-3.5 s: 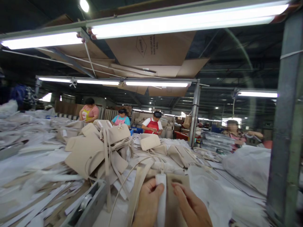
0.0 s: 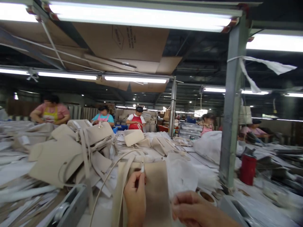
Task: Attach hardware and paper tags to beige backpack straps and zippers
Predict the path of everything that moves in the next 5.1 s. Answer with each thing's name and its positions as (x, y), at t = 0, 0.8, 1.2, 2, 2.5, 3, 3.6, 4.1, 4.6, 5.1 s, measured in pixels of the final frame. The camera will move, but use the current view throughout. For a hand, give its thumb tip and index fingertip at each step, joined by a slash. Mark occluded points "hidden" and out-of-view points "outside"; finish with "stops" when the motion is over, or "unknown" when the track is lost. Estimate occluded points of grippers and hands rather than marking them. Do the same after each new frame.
long white wrapping paper: (143, 170) (143, 175) (141, 196) (147, 192) (144, 203) (141, 197) (144, 198) (146, 192) (144, 183) (144, 182)
left hand: (145, 173)/(146, 180) (142, 182)/(145, 173) (143, 176)/(143, 181) (146, 176)/(138, 182) (148, 178)/(142, 177) (146, 172)/(144, 173) (147, 168)/(147, 172) (148, 164)/(147, 171) (147, 162)/(143, 166) (143, 163)/(150, 164)
right hand: (170, 206)/(174, 218) (145, 175)/(147, 180) (144, 175)/(144, 176) (142, 163)/(144, 171) (143, 173)/(138, 168) (148, 153)/(142, 153) (146, 161)/(140, 160) (159, 162)/(155, 165) (140, 192)/(137, 204) (141, 194)/(137, 206)

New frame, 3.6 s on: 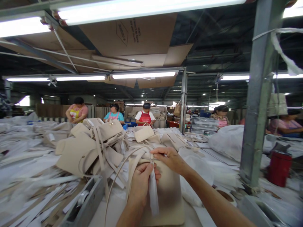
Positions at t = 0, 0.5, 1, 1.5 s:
long white wrapping paper: (153, 190) (156, 185) (154, 177) (153, 175)
left hand: (155, 162)/(156, 166) (157, 159)/(155, 165) (155, 156)/(152, 160) (152, 158)/(159, 159)
right hand: (154, 155)/(149, 154) (167, 157)/(164, 160) (149, 185)/(147, 195) (150, 187)/(148, 197)

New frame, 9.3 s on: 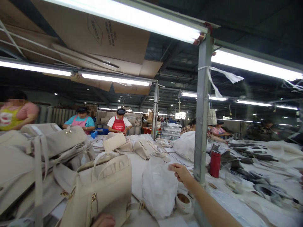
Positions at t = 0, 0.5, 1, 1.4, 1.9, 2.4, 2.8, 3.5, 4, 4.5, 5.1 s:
beige backpack: hidden (99, 208) (102, 207) (104, 204) (105, 202) (105, 200) (104, 201) (105, 199) (103, 198) (103, 200) (100, 200)
small white paper square: (169, 168) (127, 214) outside (105, 224) (95, 220) (95, 212) (93, 211) (96, 217) (92, 218) (90, 212) (94, 211)
right hand: (168, 166)/(170, 169) (131, 205)/(133, 210) (116, 222)/(119, 226) (109, 216)/(110, 222) (100, 212)/(94, 214) (94, 215)/(90, 212) (96, 212)/(94, 210) (102, 204)/(95, 213) (96, 207)/(92, 211) (89, 212)/(88, 216) (97, 218)/(100, 224)

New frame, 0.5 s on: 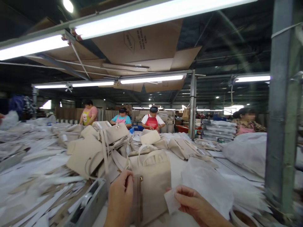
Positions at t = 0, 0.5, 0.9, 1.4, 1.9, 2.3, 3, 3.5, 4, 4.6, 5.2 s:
small white paper square: (172, 201) (159, 206) (152, 201) (145, 194) (144, 188) (143, 187) (146, 192) (142, 192) (141, 187) (143, 188) (143, 190)
left hand: (131, 179)/(135, 183) (141, 187)/(140, 189) (141, 186)/(142, 193) (143, 191)/(141, 197) (142, 189)/(139, 199) (143, 187)/(147, 198) (144, 183)/(145, 192) (142, 181)/(142, 192) (140, 184)/(143, 193) (141, 183)/(142, 192) (142, 182)/(143, 191)
right hand: (175, 194)/(177, 199) (161, 203)/(164, 208) (155, 196)/(156, 202) (148, 190)/(143, 190) (144, 190)/(141, 187) (145, 188)/(143, 187) (149, 184)/(144, 189) (145, 185)/(142, 187) (140, 187)/(139, 189) (146, 193)/(148, 199) (143, 188)/(142, 185)

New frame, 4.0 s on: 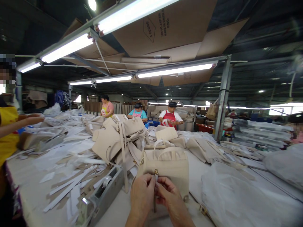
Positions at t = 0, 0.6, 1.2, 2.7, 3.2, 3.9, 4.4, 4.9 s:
left hand: (155, 178)/(158, 187) (156, 177)/(157, 186) (158, 176)/(158, 185) (155, 176)/(155, 185) (155, 176)/(155, 186) (156, 176)/(155, 187) (150, 178)/(151, 188) (151, 181)/(153, 185)
right hand: (156, 180)/(154, 183) (162, 188)/(163, 194) (159, 183)/(157, 179) (155, 177)/(153, 178) (151, 183)/(151, 179) (156, 176)/(155, 181) stops

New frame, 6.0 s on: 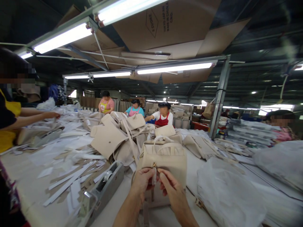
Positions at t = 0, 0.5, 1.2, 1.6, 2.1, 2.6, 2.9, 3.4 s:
left hand: (158, 169)/(157, 174) (159, 169)/(158, 173) (159, 169)/(159, 174) (159, 170)/(159, 175) (160, 170)/(160, 175) (159, 168)/(159, 177) (158, 169)/(160, 177) (159, 169)/(160, 179)
right hand: (159, 176)/(156, 175) (156, 191)/(153, 193) (159, 175)/(154, 179) (155, 175)/(154, 180) (153, 176)/(153, 181) (163, 175)/(160, 176) (158, 170)/(155, 172) (159, 172)/(155, 174)

